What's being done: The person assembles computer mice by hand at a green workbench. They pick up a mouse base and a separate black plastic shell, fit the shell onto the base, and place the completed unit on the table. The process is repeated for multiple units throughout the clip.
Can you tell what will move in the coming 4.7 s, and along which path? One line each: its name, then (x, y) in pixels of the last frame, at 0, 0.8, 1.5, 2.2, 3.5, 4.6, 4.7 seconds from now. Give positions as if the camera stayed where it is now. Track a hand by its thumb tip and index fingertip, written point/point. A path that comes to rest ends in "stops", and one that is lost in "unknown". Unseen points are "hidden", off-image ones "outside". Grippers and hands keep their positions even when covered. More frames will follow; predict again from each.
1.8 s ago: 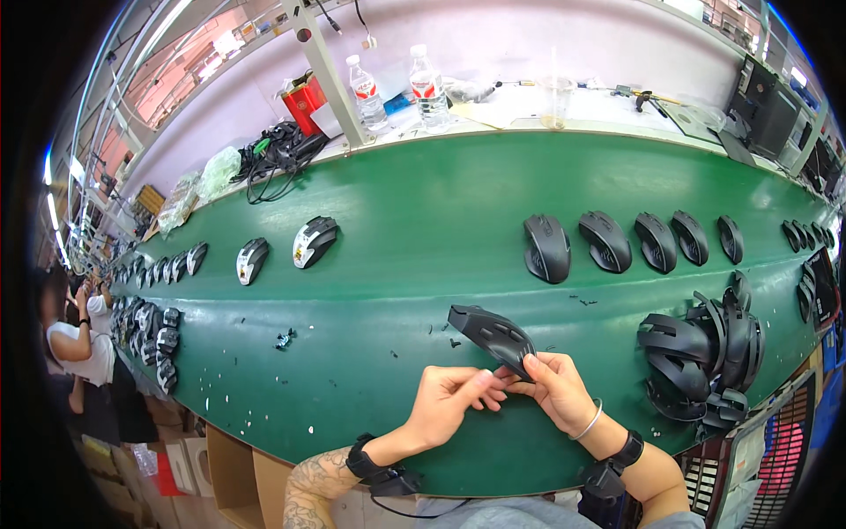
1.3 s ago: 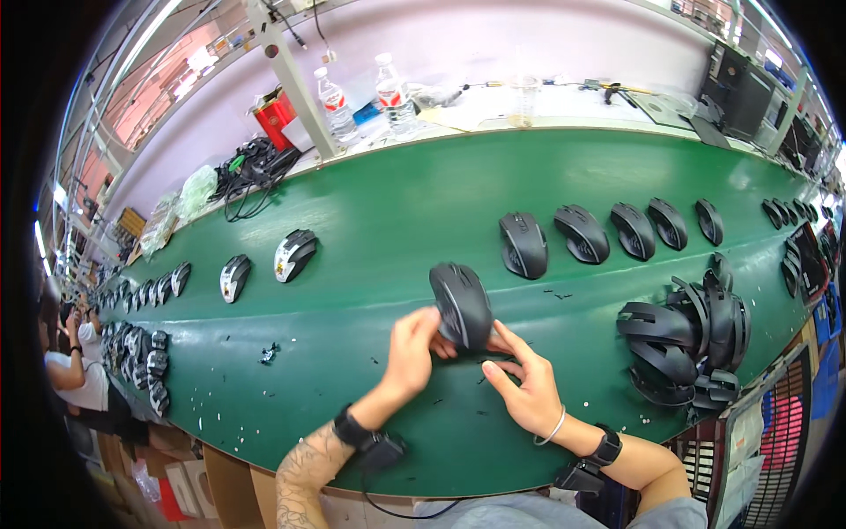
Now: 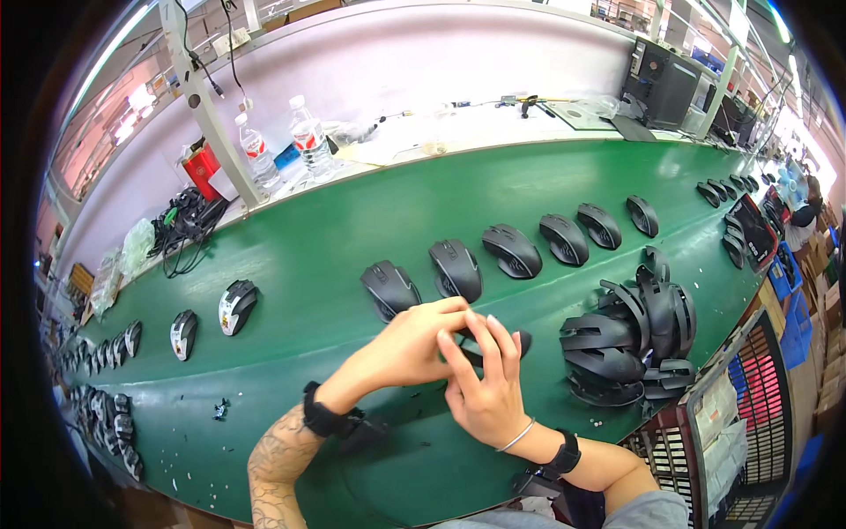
black and white mouse base: (238, 307) (238, 307) (238, 307) (238, 307) (264, 317) (349, 419) (347, 418)
black plastic mouse shell: (492, 346) (472, 365) (434, 408) (448, 368) (420, 383) (372, 407) (370, 406)
left hand: (463, 359)/(482, 324) (560, 279)/(561, 251) (574, 280)/(565, 257) (383, 319)/(419, 324) (285, 314)/(266, 313) (409, 412)/(365, 381) (408, 412)/(363, 382)
right hand: (464, 375)/(448, 335) (464, 389)/(490, 378) (439, 437)/(447, 435) (427, 415)/(462, 355) (428, 400)/(423, 371) (413, 429)/(402, 380) (413, 425)/(402, 376)

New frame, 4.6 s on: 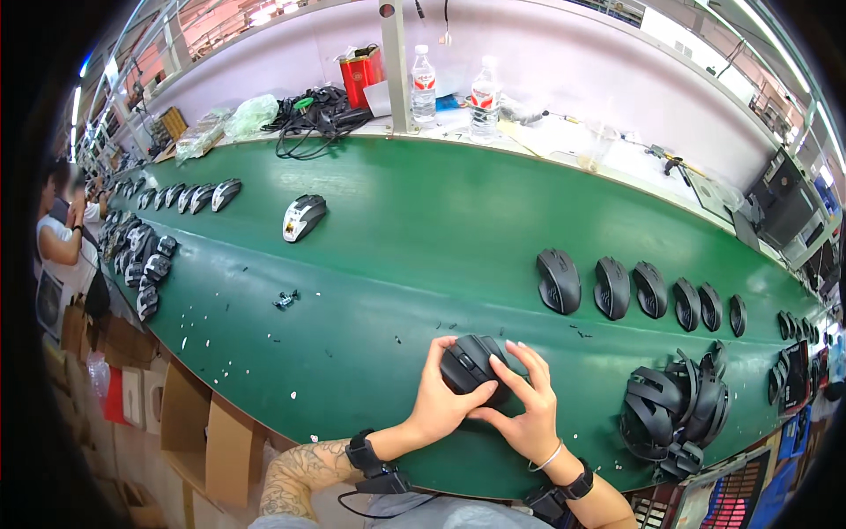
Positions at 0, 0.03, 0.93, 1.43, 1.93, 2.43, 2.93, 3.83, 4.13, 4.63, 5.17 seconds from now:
black and white mouse base: (473, 369) (472, 368) (472, 341) (493, 334) (500, 326) (517, 260) (560, 260) stops
black and white mouse base: (304, 217) (304, 217) (304, 217) (304, 217) (304, 217) (304, 217) (304, 217) (304, 217) (304, 217) (304, 217) (361, 210)
black plastic mouse shell: (481, 366) (480, 365) (476, 333) (495, 324) (504, 319) (520, 256) (561, 257) stops
black plastic mouse shell: hidden hidden hidden hidden hidden (662, 390) (662, 390) (595, 323) (547, 356) (540, 364) (551, 350)
left hand: (492, 384)/(463, 340) (490, 383)/(460, 339) (419, 326)/(451, 335) (461, 352)/(487, 376) (486, 362)/(484, 389) (479, 266)/(464, 261) (619, 397)/(649, 370) (568, 329)/(581, 311) (528, 361)/(538, 342) (504, 373)/(517, 359) (369, 228)/(334, 214)
right hand: (483, 400)/(503, 353) (485, 397)/(505, 350) (493, 383)/(504, 365) (519, 372)/(513, 378) (507, 375)/(521, 349) (519, 368)/(533, 343) (499, 412)/(508, 403) (532, 372)/(552, 345) (522, 381)/(548, 336) (513, 385)/(537, 350) (526, 372)/(538, 353)

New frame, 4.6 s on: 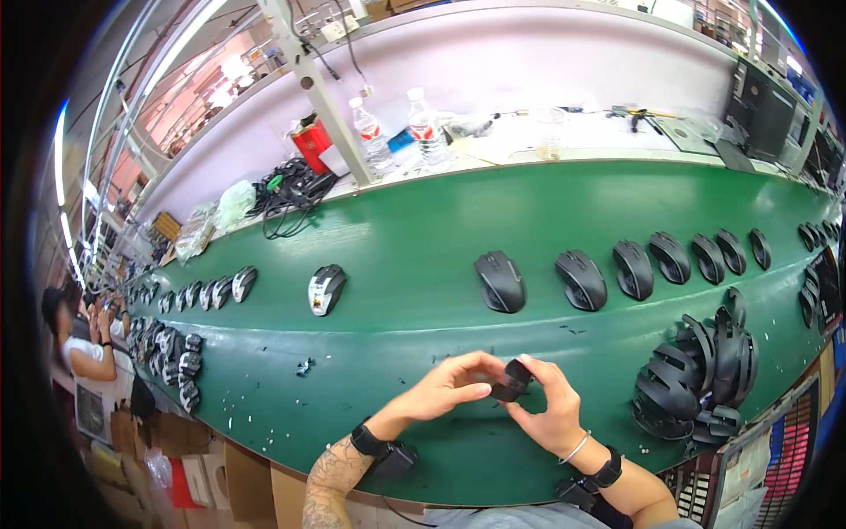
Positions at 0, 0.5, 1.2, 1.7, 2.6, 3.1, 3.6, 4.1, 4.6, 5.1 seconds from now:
black and white mouse base: (326, 288) (343, 274) (456, 369) (476, 383) (463, 379) (478, 373) (476, 369) (472, 369) stops
black plastic mouse shell: (512, 381) (523, 364) (484, 377) (476, 378) (464, 374) (477, 365) (477, 362) (472, 362) (472, 360) (465, 361)
left hand: (492, 392)/(507, 374) (359, 284)/(326, 279) (454, 360)/(454, 350) (504, 400)/(478, 370) (430, 361)/(458, 361) (430, 372)/(481, 387) (484, 396)/(498, 411) (484, 396)/(496, 411) (487, 395)/(499, 410) (474, 384)/(495, 401)
right hand: (509, 398)/(517, 364) (521, 383)/(523, 365) (496, 413)/(513, 364) (494, 414)/(501, 366) (510, 388)/(512, 398) (532, 365)/(513, 385) (533, 364)/(509, 383) (498, 402)/(501, 378) (502, 401)/(505, 378) (512, 380)/(500, 378)

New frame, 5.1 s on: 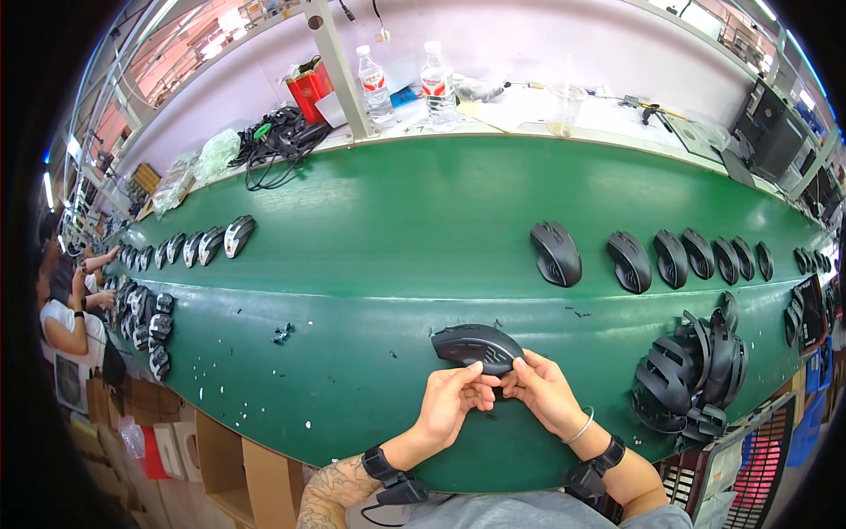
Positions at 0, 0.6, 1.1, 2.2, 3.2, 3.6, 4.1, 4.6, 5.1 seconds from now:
black and white mouse base: (477, 349) (516, 263) stops
black and white mouse base: (238, 235) (238, 235) (238, 235) (238, 235) (247, 235) (267, 225) (381, 311) (403, 353) (429, 378)
black plastic mouse shell: (478, 340) (518, 260) stops
black plastic mouse shell: hidden (669, 386) (669, 386) (526, 342) (530, 344) (528, 342) (518, 354) (514, 355) (491, 360)
left hand: (476, 363)/(496, 383) (465, 271)/(457, 291) (616, 368)/(641, 340) (518, 361)/(538, 320) (277, 219)/(259, 219) (280, 231)/(253, 231) (364, 289)/(392, 286) (432, 330)/(439, 317) (488, 379)/(477, 345)
right hand: (515, 361)/(499, 358) (502, 367)/(491, 358) (500, 420)/(508, 412) (541, 362)/(548, 324) (522, 372)/(529, 347) (523, 370)/(525, 348) (510, 386)/(511, 355) (505, 391)/(524, 342) (492, 401)/(509, 348)

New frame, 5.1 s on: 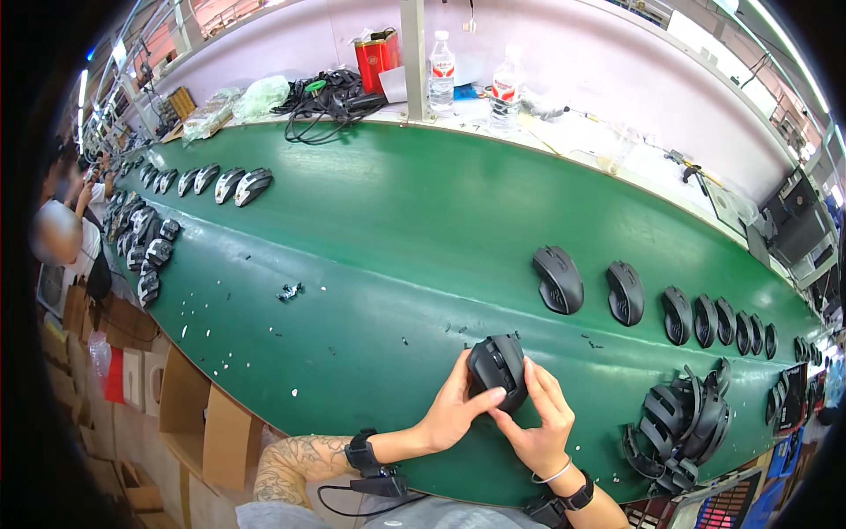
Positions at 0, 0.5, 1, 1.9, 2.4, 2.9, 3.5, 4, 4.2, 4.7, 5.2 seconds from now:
black and white mouse base: (496, 372) (485, 364) (486, 365) (505, 360) (504, 361) (506, 370) (520, 376) (513, 356) (517, 281) (553, 280) (553, 280)
black plastic mouse shell: (502, 369) (487, 360) (488, 361) (502, 357) (503, 359) (503, 373) (518, 372) (514, 350) (518, 276) (554, 278) (554, 278)
left hand: (500, 386)/(493, 351) (486, 381)/(474, 349) (480, 380)/(477, 350) (441, 334)/(453, 314) (443, 333)/(457, 334) (452, 337)/(445, 369) (466, 369)/(479, 382) (493, 378)/(493, 391) (494, 291)/(480, 312) (632, 338)/(637, 327) (684, 374)/(670, 382)
right hand: (495, 409)/(527, 361) (491, 408)/(524, 358) (513, 394)/(510, 400) (527, 390)/(526, 395) (529, 391)/(524, 395) (545, 372)/(530, 384) (545, 368)/(517, 362) (556, 366)/(526, 352) (559, 366)/(527, 350) (501, 432)/(512, 430) (507, 435)/(514, 435)

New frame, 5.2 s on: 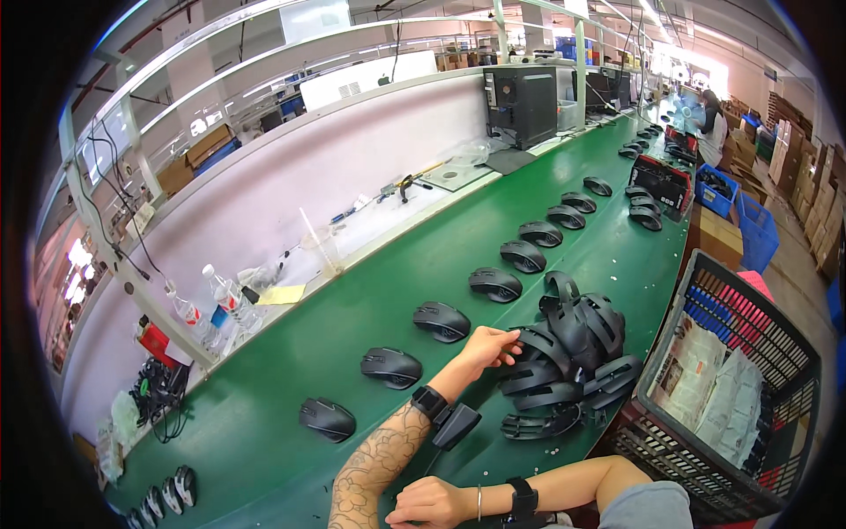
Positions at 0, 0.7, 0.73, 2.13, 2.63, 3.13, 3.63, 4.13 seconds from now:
black and white mouse base: (185, 485) (185, 485) (185, 485) (205, 468) (283, 499) (312, 500) (323, 505) (312, 501)
black plastic mouse shell: (541, 346) (366, 436) (367, 442) (362, 461) (361, 470) (346, 488) (350, 494) (339, 493)
left hand: (519, 331)/(519, 346) (357, 440)/(358, 444) (359, 451)/(358, 453) (232, 470)/(206, 472) (319, 488)/(330, 474) (333, 494)/(345, 471) (386, 498)/(349, 483) (347, 501)/(340, 484)
right hand: (397, 524)/(397, 521) (396, 458)/(380, 420) (396, 460)/(378, 419) (392, 472)/(380, 458) (397, 477)/(377, 446) (389, 511)/(375, 473) (394, 508)/(368, 480) (389, 482)/(403, 493)

